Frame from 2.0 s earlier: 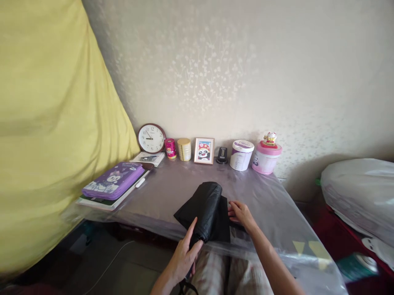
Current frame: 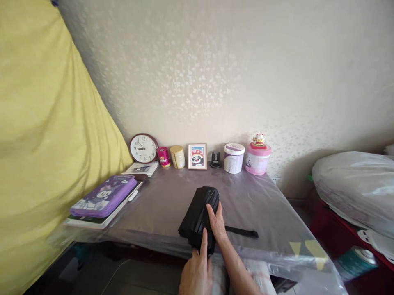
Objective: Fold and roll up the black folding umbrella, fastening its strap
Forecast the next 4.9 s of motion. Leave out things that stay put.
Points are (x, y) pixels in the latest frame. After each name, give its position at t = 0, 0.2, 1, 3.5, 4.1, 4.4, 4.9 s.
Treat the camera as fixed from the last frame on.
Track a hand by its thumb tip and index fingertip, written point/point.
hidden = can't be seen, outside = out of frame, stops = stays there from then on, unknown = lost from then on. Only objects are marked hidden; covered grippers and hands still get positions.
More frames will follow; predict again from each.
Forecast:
black folding umbrella: (201, 217) (203, 214) (210, 216) (218, 226) (221, 226) (221, 228) (225, 230)
left hand: (206, 258)/(204, 231) (202, 260)/(209, 230) (208, 262)/(217, 232) (233, 269)/(232, 274) (228, 275)/(227, 271) unknown
right hand: (210, 205)/(219, 201) (211, 204)/(219, 199) (216, 206)/(223, 203) (221, 213)/(227, 202) (222, 215)/(221, 208) (222, 215)/(222, 210) (225, 213)/(227, 211)

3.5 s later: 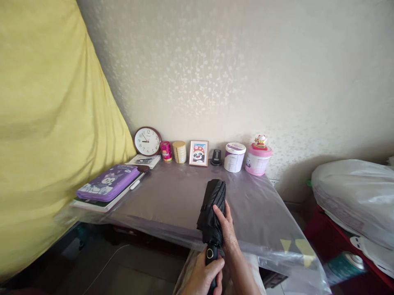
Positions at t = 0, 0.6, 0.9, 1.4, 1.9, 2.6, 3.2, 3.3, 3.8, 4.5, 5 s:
black folding umbrella: (213, 217) (216, 218) (216, 219) (220, 222) (216, 220) (213, 228) (214, 231) (215, 231) (209, 228) (201, 225) (200, 224)
right hand: (217, 205)/(224, 196) (218, 207)/(218, 202) (218, 207)/(218, 204) (221, 206)/(223, 205) (214, 210)/(217, 206) (217, 206)/(215, 203) (205, 231)/(198, 223) (204, 234)/(197, 228) (214, 233)/(214, 237) (216, 232)/(217, 238) (222, 232)/(219, 227)

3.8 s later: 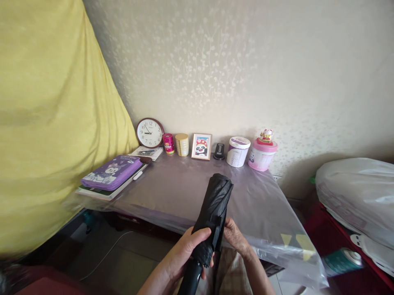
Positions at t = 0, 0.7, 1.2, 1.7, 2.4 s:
black folding umbrella: (211, 220) (203, 217) (202, 217) (201, 216) (200, 214)
left hand: (209, 228)/(212, 237) (205, 225)/(206, 229) (203, 226)/(204, 222) (199, 221)/(203, 226) (197, 218)/(200, 222)
right hand: (216, 225)/(216, 229) (218, 225)/(219, 230) (224, 225)/(220, 220) (222, 219)/(219, 216) (228, 220)/(224, 220)

